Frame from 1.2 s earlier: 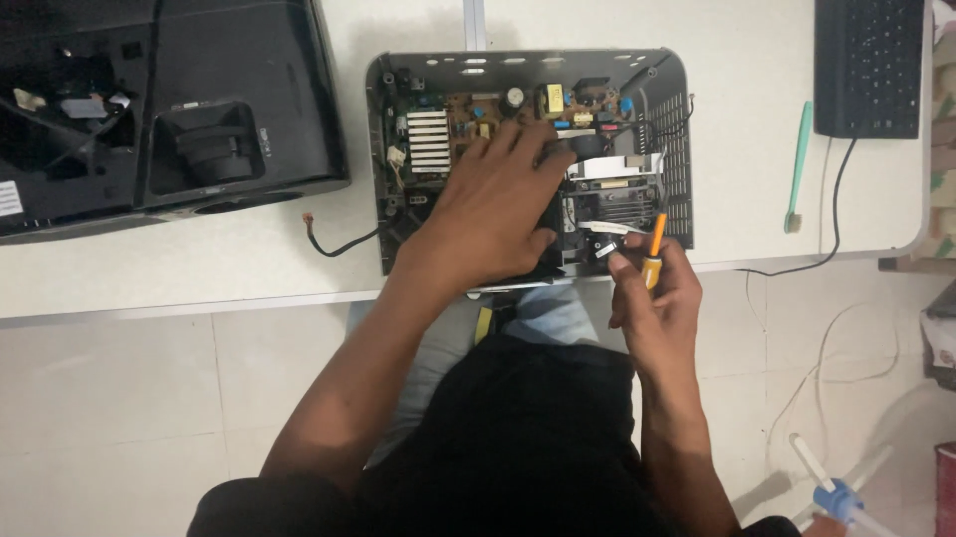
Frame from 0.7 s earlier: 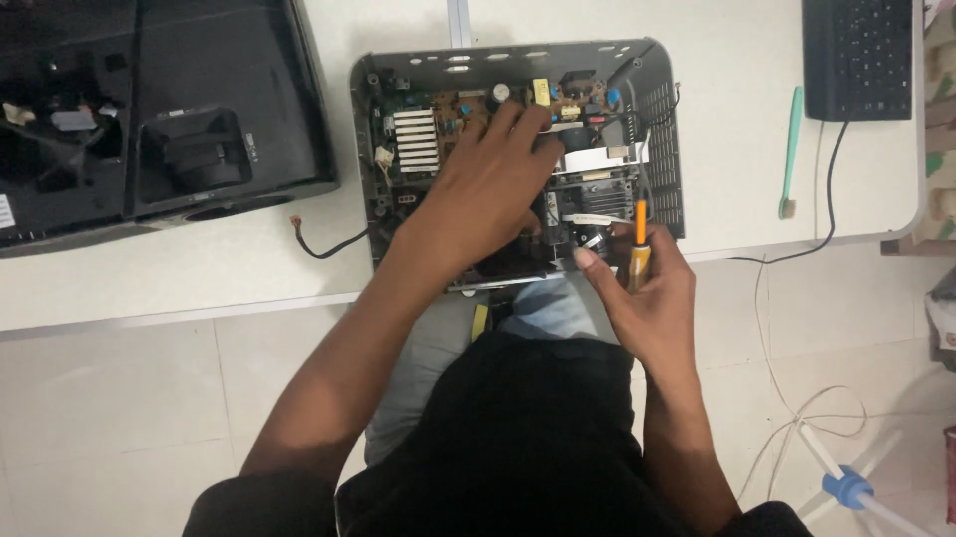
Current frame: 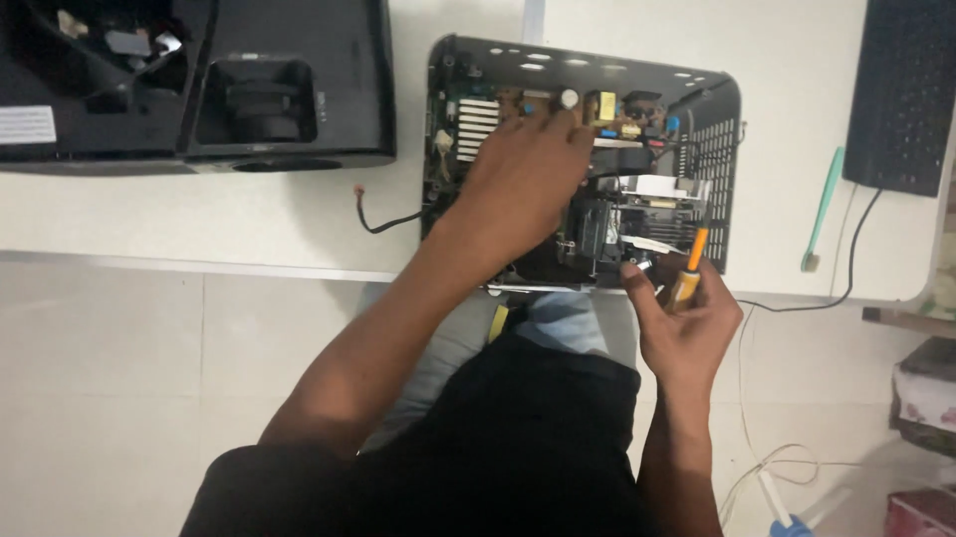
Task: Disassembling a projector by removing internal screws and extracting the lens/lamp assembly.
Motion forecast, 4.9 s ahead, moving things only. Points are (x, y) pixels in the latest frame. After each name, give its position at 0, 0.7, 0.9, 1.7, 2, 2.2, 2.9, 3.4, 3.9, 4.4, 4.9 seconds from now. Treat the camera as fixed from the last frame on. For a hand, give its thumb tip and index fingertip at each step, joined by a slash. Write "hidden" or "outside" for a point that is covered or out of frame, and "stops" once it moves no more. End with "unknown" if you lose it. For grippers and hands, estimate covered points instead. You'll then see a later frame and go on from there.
orange-handled screwdriver: (692, 265) (696, 268) (679, 273) (667, 277) (673, 280) (673, 286) (689, 282) (693, 253) (792, 264) (748, 258) (749, 251)
left hand: (556, 184)/(583, 147) (556, 167)/(562, 172) (554, 164)/(563, 168) (577, 226)/(597, 218) (577, 267)/(574, 213) (583, 261)/(580, 210) (591, 257)/(589, 190) (588, 257)/(585, 192) (592, 259)/(585, 197) (608, 248)/(599, 191) (596, 250)/(581, 200)
right hand: (626, 267)/(652, 269) (628, 260)/(653, 262) (615, 265)/(640, 263) (607, 271)/(641, 276) (605, 277)/(643, 274) (602, 276)/(645, 276) (612, 267)/(656, 258) (650, 238)/(675, 227) (746, 243)/(760, 236) (732, 251)/(706, 250) (734, 241)/(712, 256)

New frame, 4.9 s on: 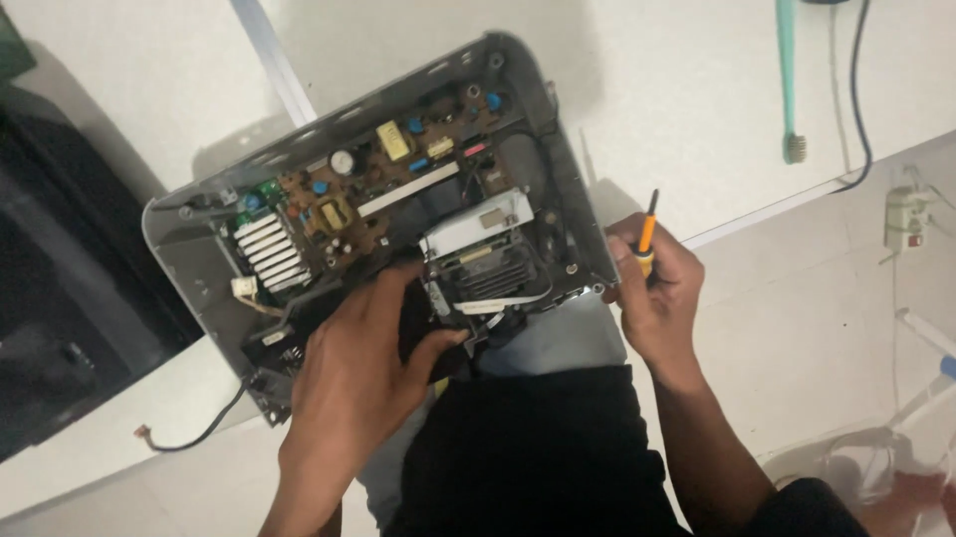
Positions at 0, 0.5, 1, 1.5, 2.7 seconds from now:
orange-handled screwdriver: (645, 242) (602, 386) (534, 334) (541, 318) (476, 343)
black and silver lens/lamp assembly: (487, 270) (481, 271) (493, 269) (496, 264) (421, 314)
left hand: (454, 329)/(422, 270) (458, 336)/(411, 270) (508, 474)/(504, 457) (453, 447)/(463, 419) (443, 444)/(448, 433)
right hand: (616, 241)/(606, 260) (540, 349)/(560, 349) (496, 330)/(523, 328) (504, 316)/(532, 331) (439, 341)/(440, 296)

